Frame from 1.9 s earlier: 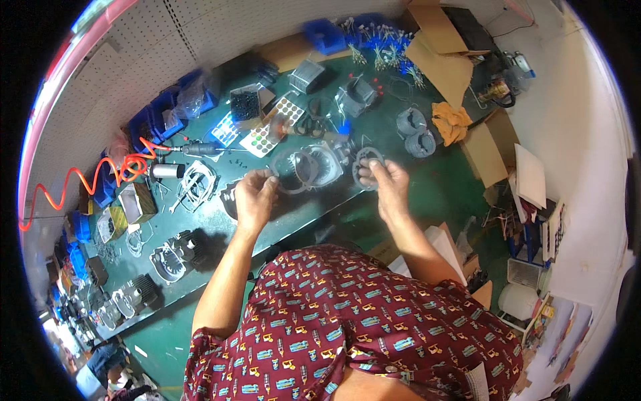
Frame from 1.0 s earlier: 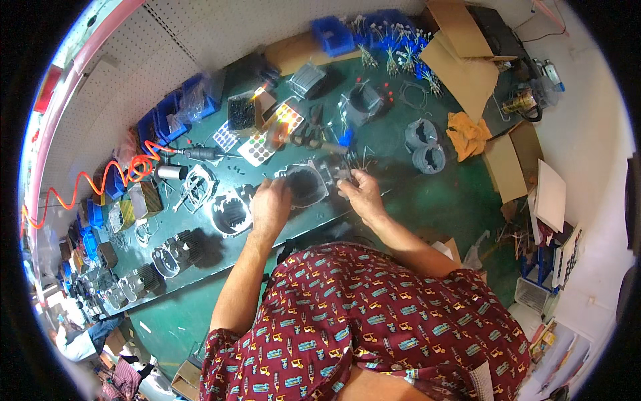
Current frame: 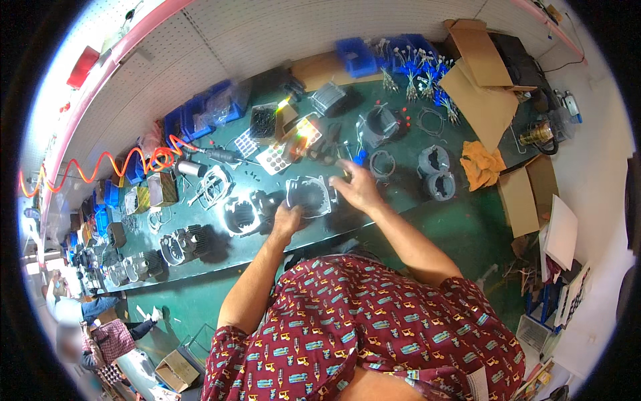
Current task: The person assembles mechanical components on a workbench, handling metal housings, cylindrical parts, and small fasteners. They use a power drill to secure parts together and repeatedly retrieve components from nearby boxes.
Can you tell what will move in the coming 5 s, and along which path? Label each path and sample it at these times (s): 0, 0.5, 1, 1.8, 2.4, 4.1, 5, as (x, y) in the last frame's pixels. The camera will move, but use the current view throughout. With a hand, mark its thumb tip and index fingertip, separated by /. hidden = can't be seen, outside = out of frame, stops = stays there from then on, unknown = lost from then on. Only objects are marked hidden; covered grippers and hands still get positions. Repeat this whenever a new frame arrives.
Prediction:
flanged gray metal tube: hidden hidden hidden hidden hidden outside (372, 383)
left hand: (301, 210)/(302, 200) (309, 208)/(301, 201) (301, 213)/(288, 203) (332, 246)/(344, 239) (342, 321)/(355, 316) (342, 369)/(348, 359) (310, 386)/(319, 379)
right hand: (332, 179)/(340, 162) (326, 188)/(322, 173) (363, 185)/(364, 182) (310, 318)/(309, 322) (342, 396)/(345, 397) outside outside

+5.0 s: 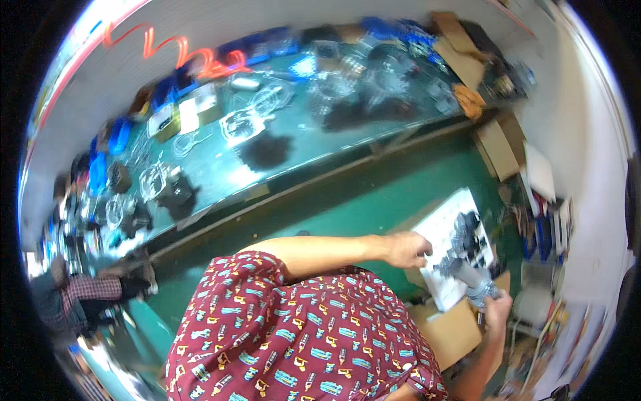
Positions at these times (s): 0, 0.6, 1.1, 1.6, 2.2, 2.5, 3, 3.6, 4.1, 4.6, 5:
flanged gray metal tube: (461, 269) (244, 218) (223, 257) (152, 217) stops
flanged gray metal tube: (482, 292) (273, 203) (242, 224) (215, 175) (224, 161) stops
flanged gray metal tube: hidden hidden hidden hidden hidden hidden hidden hidden (406, 383) (403, 382) outside
left hand: (424, 264)/(427, 255) (286, 222)/(280, 210) (222, 252)/(222, 253) (167, 227)/(165, 228) (167, 234)/(153, 219) (201, 260)/(191, 245) (265, 237)/(263, 235) (331, 204)/(330, 203) (378, 246)/(379, 240) (358, 237)/(357, 231) (353, 251)/(354, 246)
right hand: (486, 298)/(489, 293) (279, 209)/(286, 204) (242, 231)/(245, 218) (225, 187)/(222, 178) (232, 194)/(228, 178) (298, 255)/(298, 245) (377, 311)/(381, 307) (414, 377)/(416, 380) (395, 387)/(420, 390) (396, 387)/(403, 388) outside

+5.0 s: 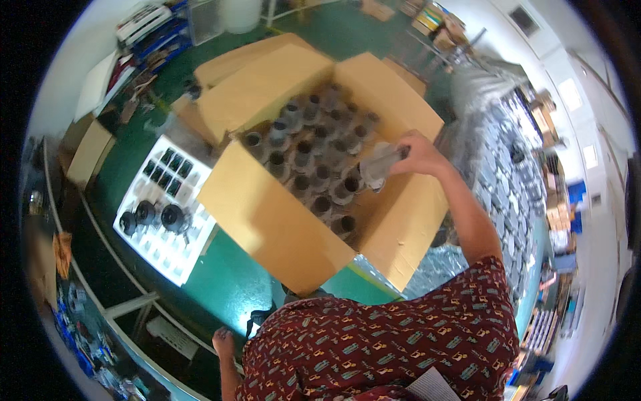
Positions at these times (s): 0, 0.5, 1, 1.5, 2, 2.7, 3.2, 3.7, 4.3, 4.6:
flanged gray metal tube: (381, 165) (238, 307) outside outside outside outside outside outside stops
flanged gray metal tube: (384, 152) (224, 297) outside outside (149, 376) stops
flanged gray metal tube: hidden hidden hidden hidden hidden hidden hidden hidden (365, 171) (403, 142)
left hand: (228, 332)/(224, 328) (234, 340)/(224, 324) outside/(214, 398) outside outside/(212, 396) (197, 395)/(197, 392) (195, 388)/(196, 385) (190, 393)/(192, 391) (183, 341)/(173, 340) (192, 333)/(184, 329)
right hand: (397, 170)/(400, 153) (258, 289)/(244, 268) outside (186, 392)/(188, 396) (148, 367)/(150, 372) (165, 352)/(159, 353) (248, 299)/(243, 292) (351, 204)/(353, 199) (356, 174)/(369, 165) (402, 134)/(415, 141)

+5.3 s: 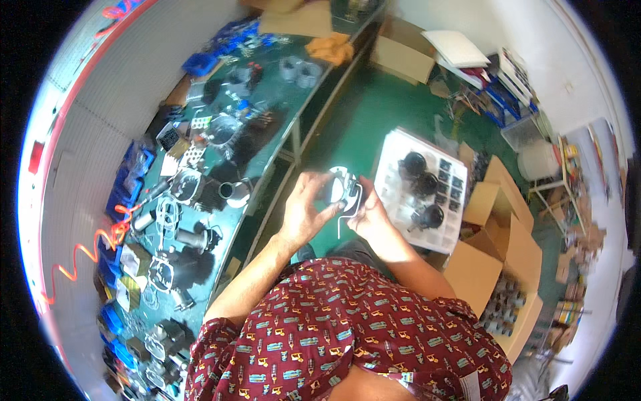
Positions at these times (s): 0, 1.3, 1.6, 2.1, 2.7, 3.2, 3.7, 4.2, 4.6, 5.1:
flanged gray metal tube: (346, 192) (257, 151) (234, 160) (219, 181) (213, 174) (215, 180) (219, 176) stops
left hand: (340, 209)/(333, 177) (267, 153)/(248, 145) (247, 165)/(224, 161) (226, 184)/(210, 192) (220, 173)/(203, 183) (221, 182)/(205, 192) (225, 180)/(209, 191) (226, 176)/(209, 187) stops
right hand: (366, 178)/(346, 182) (257, 133)/(268, 143) (225, 126)/(237, 129) (231, 132)/(225, 130) (231, 138)/(223, 134) (236, 146)/(231, 150) (238, 148)/(231, 149) (239, 149)/(232, 151) (241, 145)/(238, 152) (242, 144)/(238, 151)

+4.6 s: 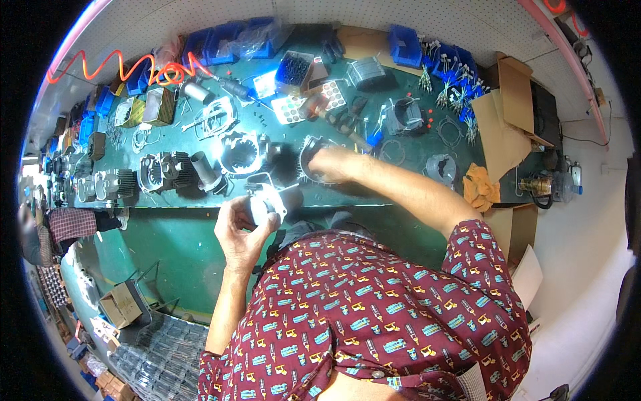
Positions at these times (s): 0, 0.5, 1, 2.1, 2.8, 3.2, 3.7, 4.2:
flanged gray metal tube: (271, 206) (273, 206) (274, 207) (283, 196) (322, 161) stops
left hand: (271, 216)/(252, 202) (272, 217)/(253, 205) (274, 219)/(255, 207) (285, 208)/(264, 189) (324, 174)/(308, 148) (318, 177)/(309, 148) (315, 177)/(309, 152) (323, 170)/(319, 147)
right hand: (327, 174)/(318, 173) (328, 174)/(319, 172) (324, 174)/(316, 170) (348, 136)/(345, 130) (332, 145)/(315, 125) (308, 137)/(310, 135) (316, 147)/(303, 137) (327, 141)/(319, 136)

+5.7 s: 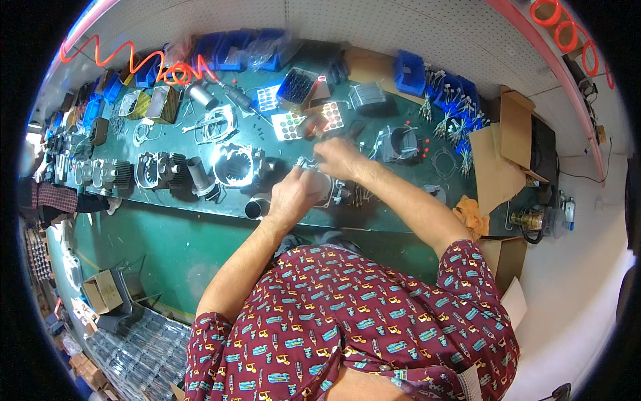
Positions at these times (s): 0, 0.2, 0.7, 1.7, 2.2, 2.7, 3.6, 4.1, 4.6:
flanged gray metal tube: (257, 208) (257, 208) (257, 208) (258, 209) (253, 225) (207, 250) (187, 259) (189, 239) (204, 219)
left hand: (314, 195)/(313, 172) (314, 193)/(313, 174) (315, 195)/(312, 174) (266, 217)/(245, 201) (250, 227)/(238, 221) (219, 265)/(200, 241) (216, 255)/(197, 235) (204, 246)/(187, 224) (218, 227)/(205, 209)
right hand: (322, 163)/(320, 158) (321, 164)/(321, 157) (319, 162)/(319, 157) (329, 159)/(330, 157) (286, 224)/(288, 230) (230, 227)/(223, 221) (202, 233)/(213, 248) (208, 217)/(220, 223) (208, 196)/(205, 188)

